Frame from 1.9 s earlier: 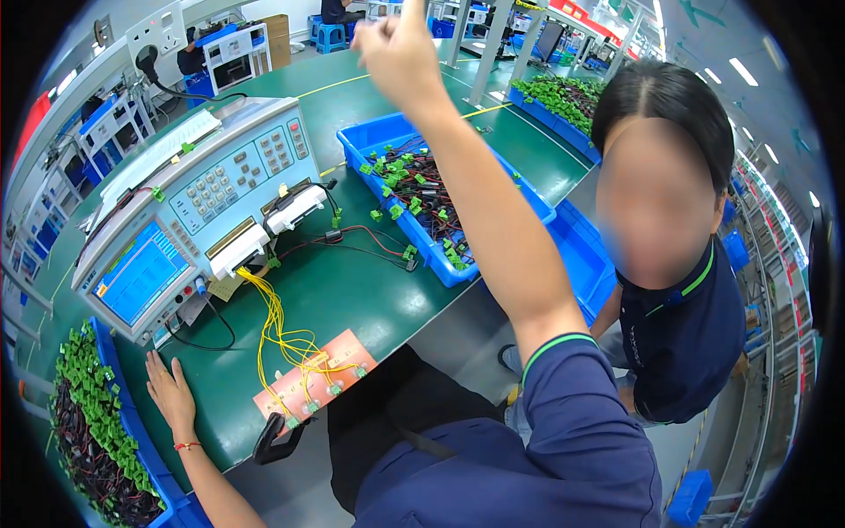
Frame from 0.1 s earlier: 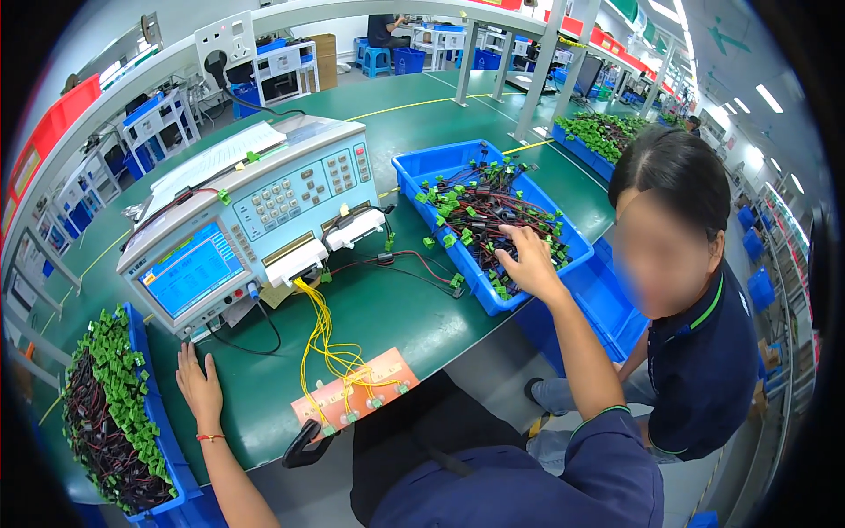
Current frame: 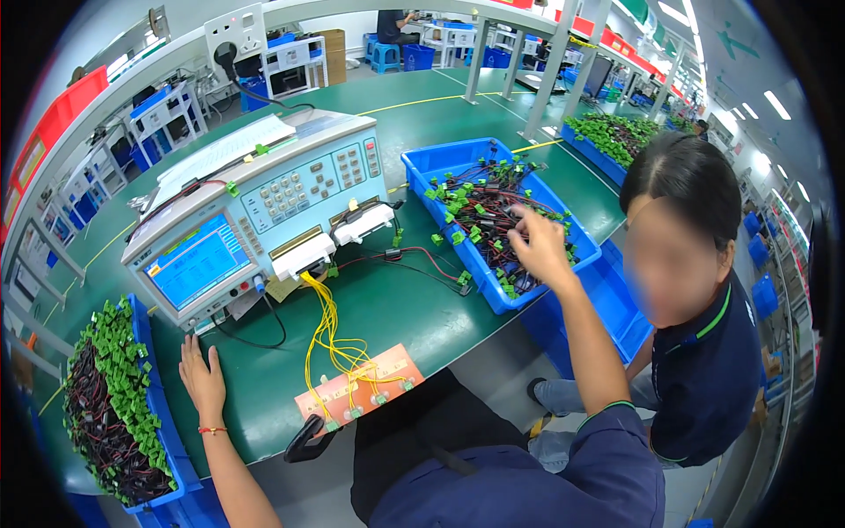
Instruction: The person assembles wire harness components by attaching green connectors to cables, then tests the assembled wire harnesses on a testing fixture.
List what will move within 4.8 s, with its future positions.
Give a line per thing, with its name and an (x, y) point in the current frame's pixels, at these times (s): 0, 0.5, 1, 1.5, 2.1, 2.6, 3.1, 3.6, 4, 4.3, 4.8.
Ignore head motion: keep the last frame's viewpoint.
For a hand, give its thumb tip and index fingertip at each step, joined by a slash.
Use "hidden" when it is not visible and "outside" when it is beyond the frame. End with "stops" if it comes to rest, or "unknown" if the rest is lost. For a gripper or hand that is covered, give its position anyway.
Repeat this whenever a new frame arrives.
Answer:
red and black wire harness with green connectors: hidden hidden hidden (486, 180) (497, 164) (587, 130) (526, 321) (404, 442) (400, 456) (385, 461) (376, 454)
right hand: (512, 233)/(515, 205) (523, 157)/(526, 144) (490, 175)/(491, 170) (484, 189)/(485, 188) (507, 158)/(507, 161) (600, 107)/(584, 107) (522, 286)/(517, 305) (415, 443)/(415, 437) (414, 454)/(403, 448) (404, 463)/(385, 461) (373, 427)/(369, 439)

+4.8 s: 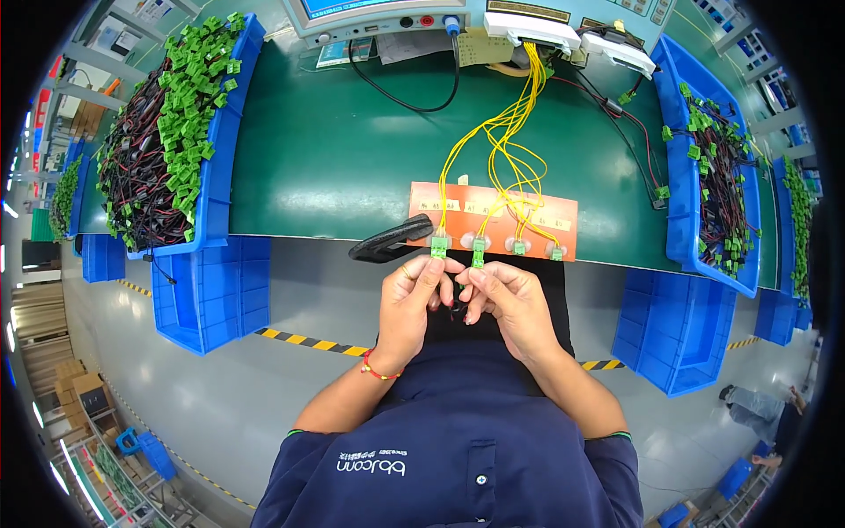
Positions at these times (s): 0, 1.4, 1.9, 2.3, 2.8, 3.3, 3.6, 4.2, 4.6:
red and black wire harness with green connectors: (458, 304) (470, 335) (483, 308) (504, 300) (489, 286) (487, 284) (484, 286) (477, 288) (486, 287)
left hand: (436, 261)/(459, 270) (473, 337)/(487, 345) (472, 344)/(468, 329) (520, 305)/(525, 302) (500, 273)/(515, 280) (501, 275)/(516, 278) (499, 274)/(517, 273) (505, 274)/(520, 274) (506, 268)/(522, 267)
right hand: (480, 272)/(462, 281) (549, 310)/(549, 295) (551, 329)/(554, 311) (544, 321)/(536, 298) (549, 280)/(540, 273) (545, 269)/(537, 270) (545, 269)/(525, 273) (477, 326)/(474, 306) (562, 313)/(556, 306)

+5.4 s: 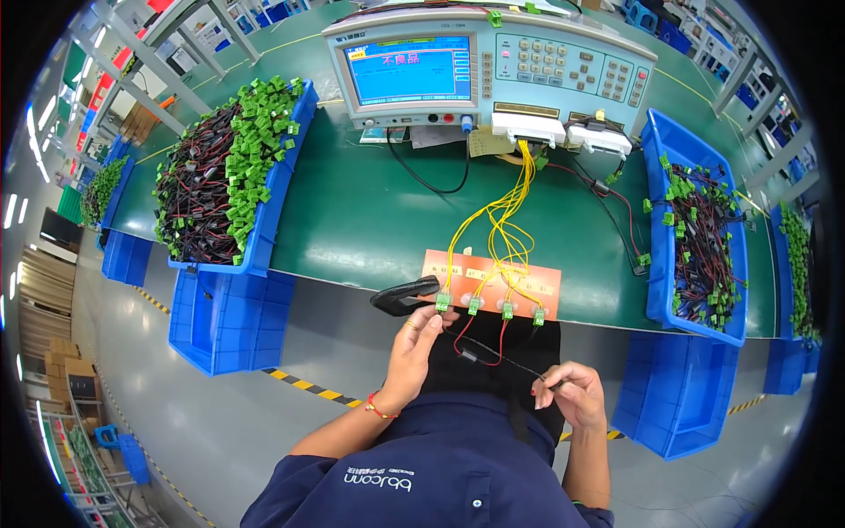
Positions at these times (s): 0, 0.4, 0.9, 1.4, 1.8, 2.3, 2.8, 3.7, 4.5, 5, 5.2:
red and black wire harness with green connectors: (471, 354) (473, 350) (467, 377) (467, 402) (416, 352) (434, 355) (476, 376) (448, 342) (417, 352) (413, 334) (416, 327)
red and black wire harness with green connectors: hidden hidden hidden hidden (714, 240) (743, 286) (551, 375) (490, 355) (471, 352) (450, 360) (450, 363)
left hand: (437, 318)/(450, 311) (441, 311)/(464, 318) (457, 324)/(474, 342) (449, 359)/(468, 378) (421, 342)/(452, 357) (445, 346)/(467, 357) (502, 373)/(519, 376) (472, 334)/(486, 341) (443, 334)/(457, 328) (439, 321)/(453, 327) (439, 313)/(454, 318)
right hand: (562, 388)/(546, 385) (557, 372)/(540, 374) (522, 347)/(503, 330) (627, 373)/(620, 353) (719, 247)/(718, 236) (770, 252)/(765, 243) (551, 383)/(557, 379) (510, 366)/(500, 364) (482, 372)/(470, 371) (470, 385)/(465, 379) (475, 381)/(466, 380)

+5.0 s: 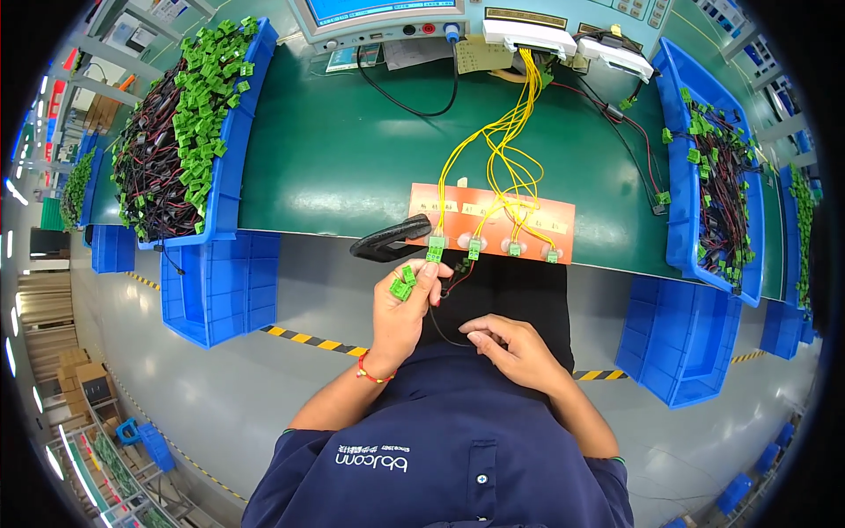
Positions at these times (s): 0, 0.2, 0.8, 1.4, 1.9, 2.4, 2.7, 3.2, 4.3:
red and black wire harness with green connectors: (404, 284) (407, 276) (424, 317) (465, 330) (475, 277) (476, 275) (479, 279) (446, 321) (438, 313)
red and black wire harness with green connectors: (449, 310) (449, 314) (470, 322) (485, 313) (513, 323) (514, 318) (510, 295) (487, 282) (474, 283)
left hand: (433, 267)/(450, 272) (432, 258)/(450, 261) (455, 313)/(472, 312) (500, 328)/(512, 303) (498, 266)/(520, 273) (494, 254)/(518, 266) (503, 263)/(524, 275) (463, 297)/(481, 292) (460, 312)/(474, 319)
right hand: (474, 338)/(467, 330) (478, 332)/(469, 330) (537, 284)/(515, 277) (494, 336)/(486, 321) (562, 320)/(553, 302) (546, 292)/(526, 283) (547, 282)/(526, 275) (546, 270)/(527, 265) (571, 351)/(557, 344)

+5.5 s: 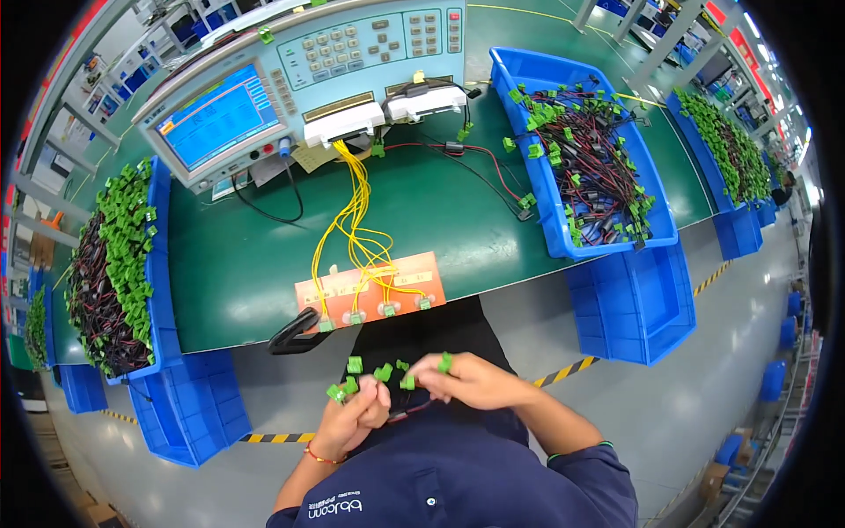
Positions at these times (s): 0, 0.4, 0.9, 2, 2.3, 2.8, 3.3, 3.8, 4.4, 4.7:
red and black wire harness with green connectors: (343, 391) (341, 389) (342, 391) (349, 394) (328, 380) (312, 379) (340, 393) (335, 394) (325, 390) (314, 369)
red and black wire harness with green connectors: (393, 403) (365, 382) (365, 378) (357, 377) (334, 363) (316, 360) (343, 373) (337, 379) (327, 372) (315, 354)
red and black wire harness with green connectors: hidden (593, 128) (652, 131) (413, 391) (390, 396) (374, 383) (378, 372) (375, 370) (386, 373) (369, 381)
left hand: (362, 374)/(379, 388) (365, 388)/(384, 383) (370, 378)/(388, 375) (379, 373)/(396, 354) (351, 359)/(362, 345) (331, 364)/(349, 338) (363, 379)/(374, 352) (354, 377)/(363, 355) (349, 371)/(367, 351) (339, 354)/(351, 350)
right hand: (430, 369)/(415, 374) (591, 124)/(593, 119) (675, 102)/(661, 102) (399, 373)/(391, 398) (415, 412)/(380, 390) (410, 412)/(391, 411) (389, 380)/(380, 369) (387, 375)/(390, 375) (396, 386)/(408, 402) (420, 402)/(402, 391)

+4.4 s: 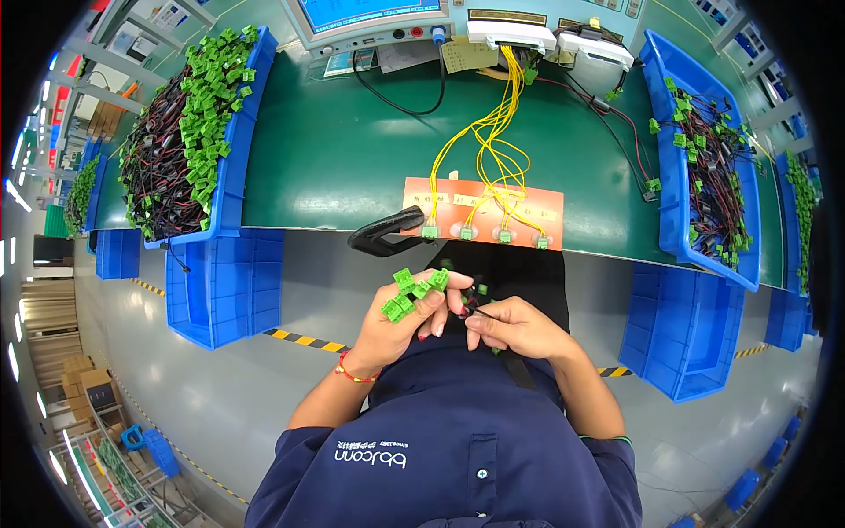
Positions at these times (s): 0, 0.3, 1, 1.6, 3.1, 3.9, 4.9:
red and black wire harness with green connectors: (400, 304) (389, 278) (396, 279) (422, 314) (429, 325) (402, 298) (463, 281)
red and black wire harness with green connectors: (409, 284) (397, 262) (409, 264) (432, 298) (436, 317) (411, 289) (471, 265)
red and black wire harness with green connectors: (469, 304) (446, 307) (448, 285) (450, 281) (455, 336) (442, 347) (503, 301)
left hand: (435, 289)/(460, 274) (424, 269)/(436, 269) (426, 269)/(438, 261) (443, 307)/(447, 289) (458, 346)/(470, 341) (435, 295)/(446, 283) (493, 270)/(518, 272)
right hand: (471, 321)/(475, 342) (489, 347)/(477, 328) (469, 309)/(469, 302) (460, 259)/(466, 265) (526, 290)/(508, 296) (484, 328)/(476, 318) (545, 299)/(541, 283)

